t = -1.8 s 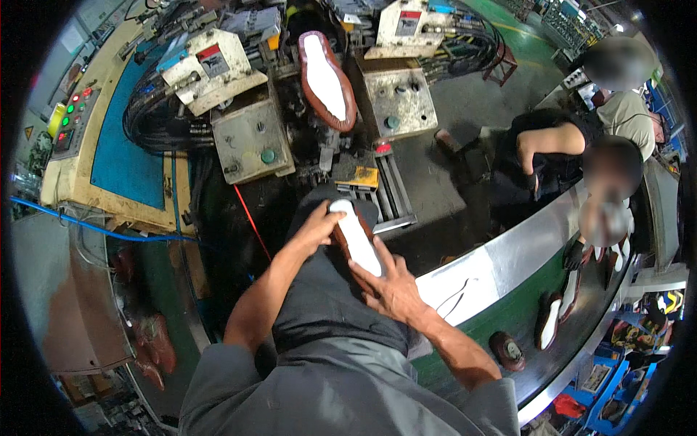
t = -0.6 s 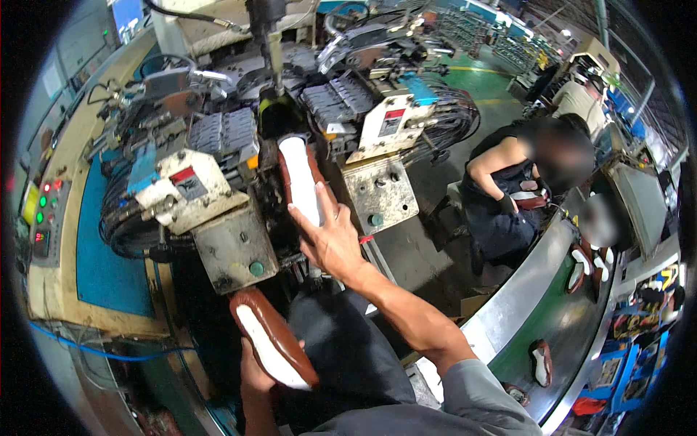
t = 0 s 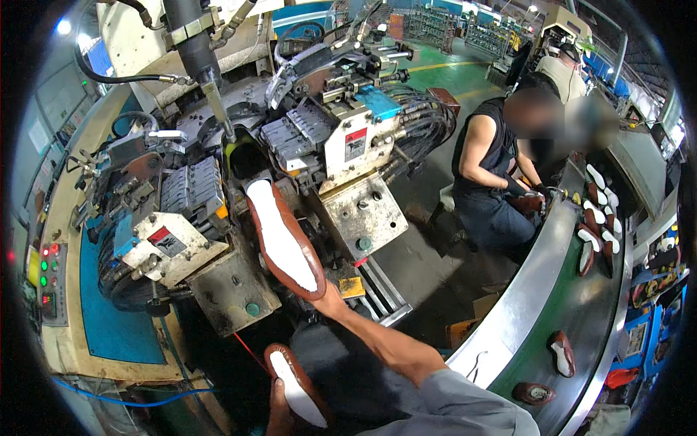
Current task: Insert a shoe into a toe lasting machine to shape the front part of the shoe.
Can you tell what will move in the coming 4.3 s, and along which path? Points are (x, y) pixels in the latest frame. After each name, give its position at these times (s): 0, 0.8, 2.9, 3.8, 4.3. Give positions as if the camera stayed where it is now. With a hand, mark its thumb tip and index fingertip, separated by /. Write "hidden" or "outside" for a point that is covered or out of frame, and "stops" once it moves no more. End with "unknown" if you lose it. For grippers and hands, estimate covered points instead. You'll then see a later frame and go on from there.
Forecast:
brown leather shoe with white insole: (297, 387) (308, 383) (353, 409) (443, 382) (447, 382)
brown leather shoe with white insole: (283, 238) (275, 232) (273, 193) stops
metal lasting pliers: (476, 367) (476, 367) (476, 367) (475, 379) (489, 378)
left hand: (278, 379)/(285, 370) (292, 376)/(293, 364) (349, 414)/(349, 381) (441, 374)/(444, 378) (445, 376)/(449, 381)
right hand: (303, 294)/(306, 272) (284, 284)/(270, 248) (349, 361)/(342, 342) (483, 374)/(470, 380) (492, 377)/(473, 380)

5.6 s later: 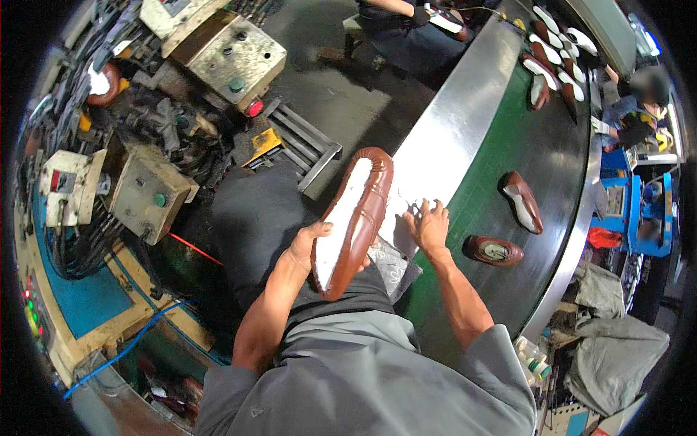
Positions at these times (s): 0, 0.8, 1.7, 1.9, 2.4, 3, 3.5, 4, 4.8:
brown leather shoe with white insole: (352, 223) (217, 335) (208, 392) stops
brown leather shoe with white insole: (493, 251) (493, 251) (493, 251) (493, 251) (480, 234) (281, 237) (221, 253) (252, 252) (222, 218)
left hand: (330, 225)/(368, 220) (212, 335)/(201, 332) (219, 350)/(224, 342) (206, 313)/(210, 308) (300, 195)/(307, 178) (241, 182)/(237, 171) (252, 299)/(195, 227) (279, 275)/(242, 229) (215, 204)/(191, 161)
right hand: (408, 214)/(425, 197) (272, 213)/(275, 205) (474, 185)/(480, 181) (509, 264)/(525, 252) (487, 228)/(482, 226) (310, 217)/(294, 218) (268, 244)/(265, 178) (279, 251)/(274, 193) (261, 240)/(247, 188)

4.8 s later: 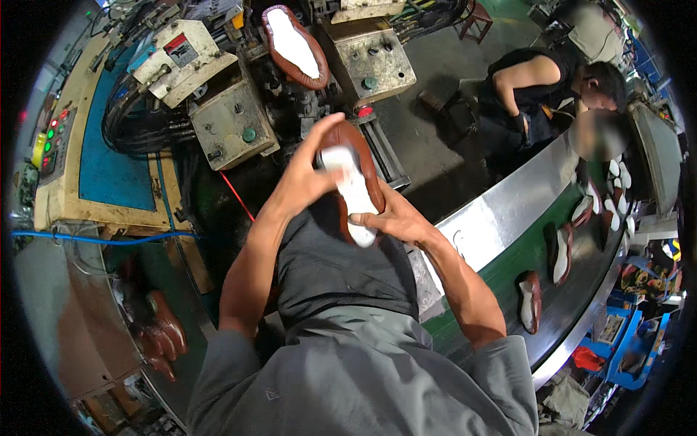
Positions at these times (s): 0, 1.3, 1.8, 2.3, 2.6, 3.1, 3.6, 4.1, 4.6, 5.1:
brown leather shoe with white insole: (294, 46) (291, 46) (236, 191) (263, 216) (275, 188) (273, 157) (278, 157) (359, 216) stops
brown leather shoe with white insole: (353, 183) (355, 56) (289, 24) (280, 34) (278, 28) (274, 19) (270, 11) stops
metal lasting pliers: (458, 244) (458, 244) (458, 244) (458, 244) (458, 244) (458, 244) (458, 244) (458, 244) (464, 250) (379, 245)
left hand: (352, 168)/(344, 123) (284, 33)/(286, 34) (198, 198)/(245, 177) (240, 209)/(269, 199) (246, 184)/(277, 175) (247, 149)/(287, 147) (266, 161)/(262, 153) (338, 244)/(327, 222) (329, 247)/(324, 236) (359, 264)/(328, 233)
right hand: (354, 221)/(358, 174) (373, 121)/(360, 81) (300, 69)/(292, 37) (282, 92)/(277, 51) (276, 74)/(274, 38) (260, 49)/(264, 14) (287, 179)/(289, 137) (440, 204)/(449, 188) (458, 258)/(469, 252) (394, 262)/(407, 268)

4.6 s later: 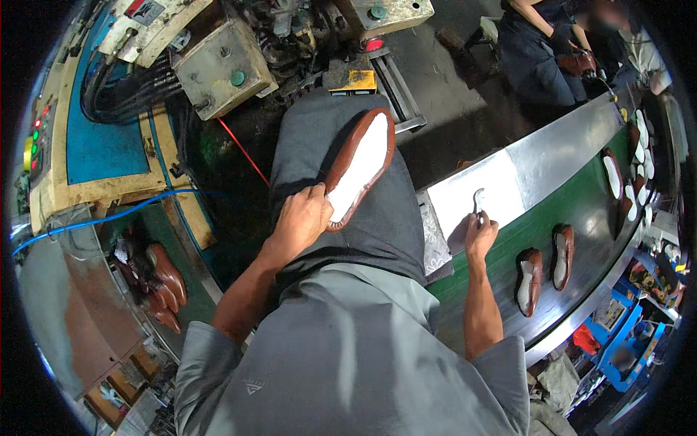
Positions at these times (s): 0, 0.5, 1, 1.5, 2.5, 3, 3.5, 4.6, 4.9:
brown leather shoe with white insole: (358, 168) (357, 160) (351, 160) (354, 166) (344, 171) (347, 171) (333, 164) (275, 198) (213, 267)
metal lasting pliers: (478, 209) (379, 203) (374, 211) (370, 202) (392, 184) (394, 173) (369, 175) (374, 106) (389, 130)
left hand: (325, 201)/(320, 189) (359, 220)/(327, 183) (359, 222)/(337, 183) (357, 224)/(331, 181) (364, 238)/(339, 182) (351, 230)/(336, 172) (337, 175)/(336, 155) (294, 204)/(287, 180) (227, 263)/(209, 258)
right hand: (471, 216)/(483, 211) (396, 222)/(412, 228) (393, 223)/(410, 220) (392, 223)/(398, 212) (405, 202)/(406, 180) (435, 186)/(422, 167) (358, 198)/(365, 201) (396, 147)/(396, 138) (401, 144)/(401, 139)

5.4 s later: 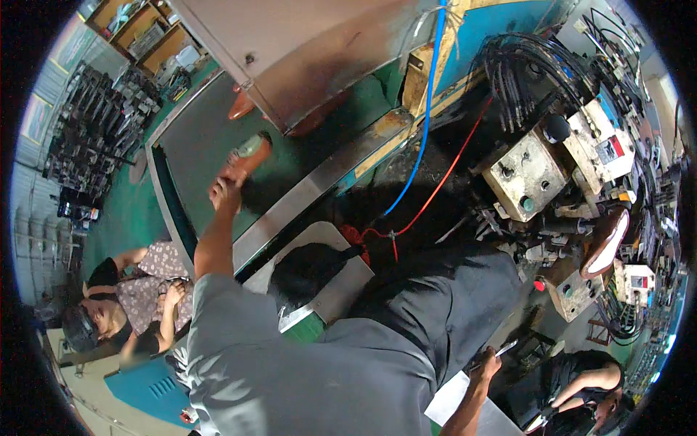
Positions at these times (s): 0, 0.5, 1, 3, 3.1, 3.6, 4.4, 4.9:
brown leather shoe with white insole: (246, 159) (313, 93) stops
brown leather shoe with white insole: (604, 242) (604, 242) (604, 242) (604, 242) (604, 242) (604, 242) (604, 242) (615, 230)
brown leather shoe with white insole: hidden hidden (366, 431) (506, 327) (520, 325) (518, 310) (530, 320) (633, 281)
metal lasting pliers: (501, 351) (449, 393) (454, 395) stops
left hand: (238, 193)/(243, 173) (353, 188)/(361, 179) (490, 290)/(496, 286) (498, 342)/(528, 324) (512, 337)/(538, 313) (516, 277)/(519, 266) (543, 242)/(538, 244) (596, 215)/(597, 206)
right hand: (490, 347)/(490, 345) (434, 385)/(433, 390) outside (470, 322)/(512, 327) (480, 322)/(522, 325) (468, 339)/(494, 315) (488, 343)/(513, 325) (578, 298)/(603, 277)

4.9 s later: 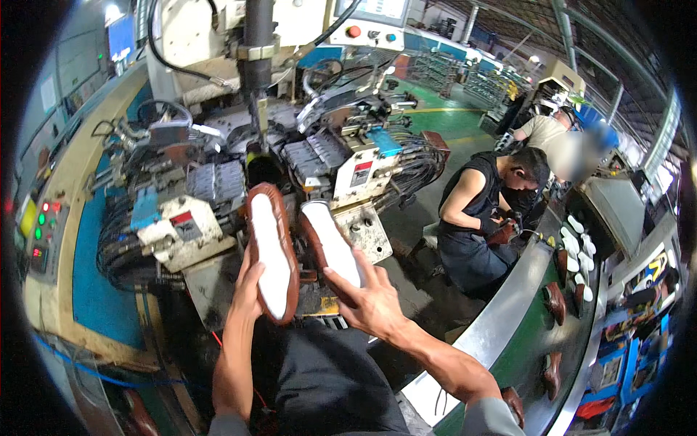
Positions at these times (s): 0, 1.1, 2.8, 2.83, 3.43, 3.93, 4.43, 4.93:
brown leather shoe with white insole: (272, 253) (291, 371) (288, 378) (290, 377) (290, 378) (295, 352) (308, 375) (294, 410)
brown leather shoe with white insole: (331, 251) (287, 227) (278, 235) (276, 232) (262, 187) (255, 187) (266, 213) (266, 213)
left hand: (261, 260)/(263, 238) (283, 374)/(277, 357) (283, 384)/(267, 370) (284, 385)/(267, 372) (288, 385)/(266, 370) (289, 364)/(275, 345) (311, 395)/(285, 359) (299, 426)/(267, 396)
right hand: (346, 304)/(328, 271) (290, 278)/(276, 245) (290, 278)/(277, 245) (290, 276)/(276, 245) (271, 217)/(261, 192) (260, 199)/(254, 176) (306, 336)/(300, 317) (286, 374)/(281, 348)

